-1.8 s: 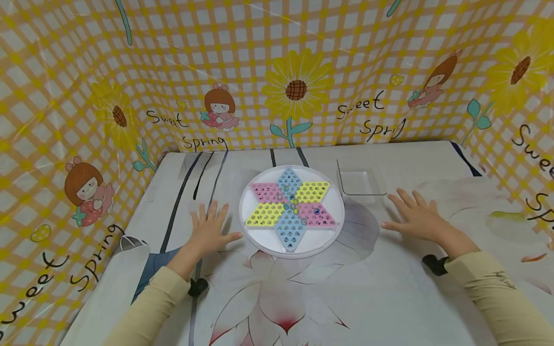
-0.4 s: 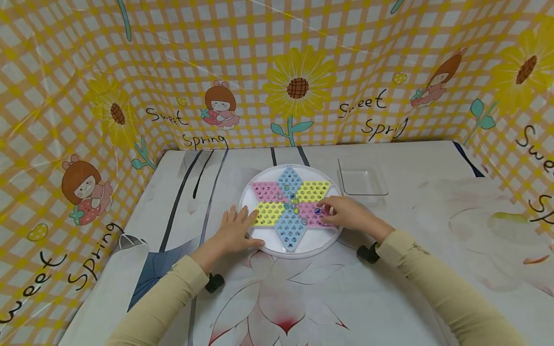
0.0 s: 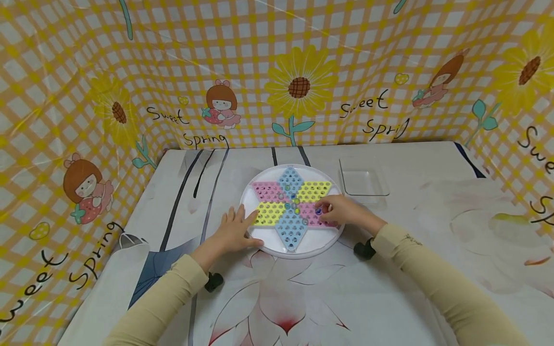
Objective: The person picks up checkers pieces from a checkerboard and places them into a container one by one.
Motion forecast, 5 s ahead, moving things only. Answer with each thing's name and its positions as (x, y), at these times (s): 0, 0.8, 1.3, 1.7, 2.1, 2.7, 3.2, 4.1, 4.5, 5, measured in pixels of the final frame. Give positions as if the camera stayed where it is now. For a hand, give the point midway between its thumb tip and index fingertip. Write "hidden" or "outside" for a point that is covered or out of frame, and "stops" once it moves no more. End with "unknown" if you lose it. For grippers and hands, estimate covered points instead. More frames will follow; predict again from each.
blue glass marble: (319, 211) (320, 211) (326, 199) (340, 182) (358, 165) (364, 147) (362, 150) (362, 163) (346, 177) (346, 177)
right hand: (330, 213) (333, 213) (339, 201) (352, 185) (369, 168) (376, 151) (373, 155) (374, 166) (374, 164) (365, 156)

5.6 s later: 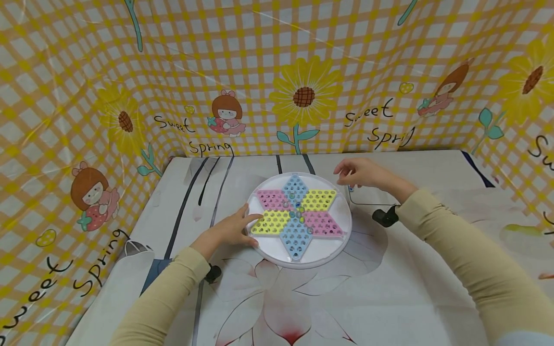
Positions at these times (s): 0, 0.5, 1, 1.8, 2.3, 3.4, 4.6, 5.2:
clear greenish glass marble: (310, 231) (310, 231) (310, 231) (309, 230) (308, 229) (322, 203) (350, 170) (364, 164)
right hand: (350, 178) (331, 208) (326, 229) (324, 231) (323, 231) (336, 205) (363, 171) (375, 166)

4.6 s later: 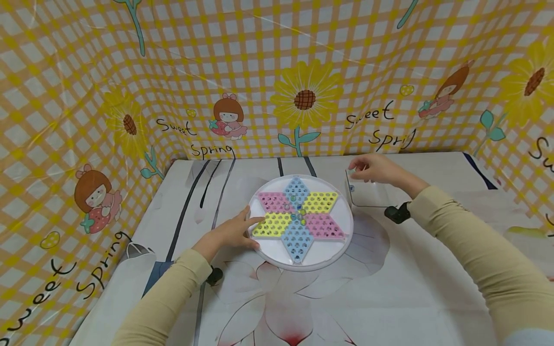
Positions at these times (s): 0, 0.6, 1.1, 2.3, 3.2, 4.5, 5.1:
clear greenish glass marble: (351, 172) (365, 166) (372, 166) (367, 184) stops
right hand: (364, 173) (376, 168) (382, 167) (388, 171) (352, 182) (321, 221) (318, 225)

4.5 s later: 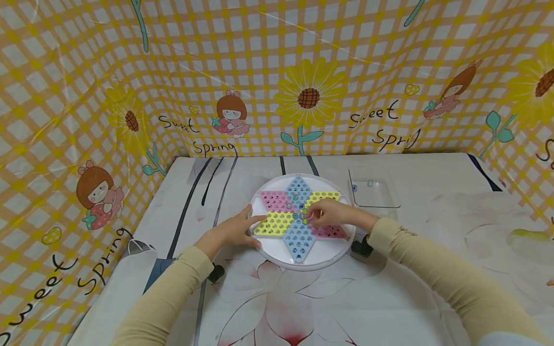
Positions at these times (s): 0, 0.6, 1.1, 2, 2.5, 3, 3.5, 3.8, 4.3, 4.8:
yellow glass marble: (306, 221) (306, 222) (306, 227) (321, 206) (334, 190) (346, 175) (360, 164) (367, 162) (374, 160) (355, 184)
right hand: (323, 221) (320, 225) (320, 229) (335, 208) (347, 192) (357, 178) (372, 166) (379, 163) (386, 162) (388, 166)

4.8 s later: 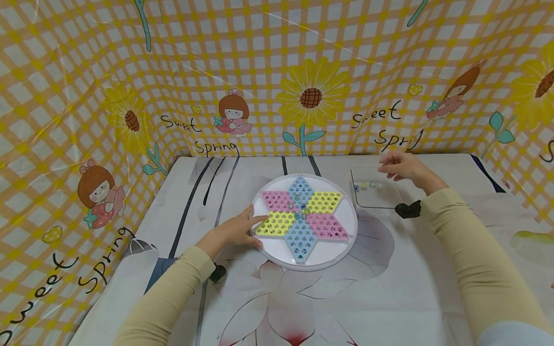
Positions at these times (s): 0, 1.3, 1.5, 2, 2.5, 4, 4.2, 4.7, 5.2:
yellow glass marble: (307, 216) (307, 216) (307, 216) (307, 216) (307, 216) (309, 213) (309, 213) (313, 204) (319, 197)
right hand: (390, 167) (362, 175) (353, 182) (336, 195) (329, 205) (322, 214) (323, 214) (328, 205) (334, 198)

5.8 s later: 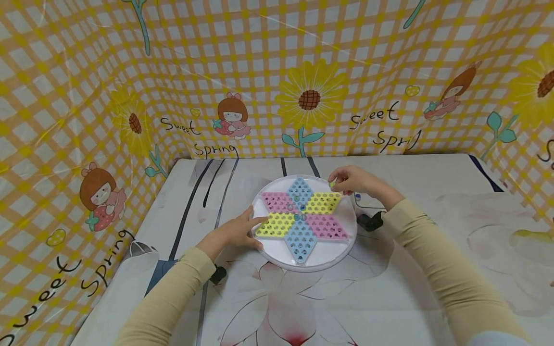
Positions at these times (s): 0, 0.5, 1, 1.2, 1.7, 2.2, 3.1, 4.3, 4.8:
yellow glass marble: (332, 185) (346, 175) (362, 168) (366, 167) (375, 164) (383, 169) (378, 196) hidden hidden
right hand: (344, 186) (357, 176) (372, 168) (376, 166) (385, 165) (391, 169) (396, 179) (347, 186) (327, 206)

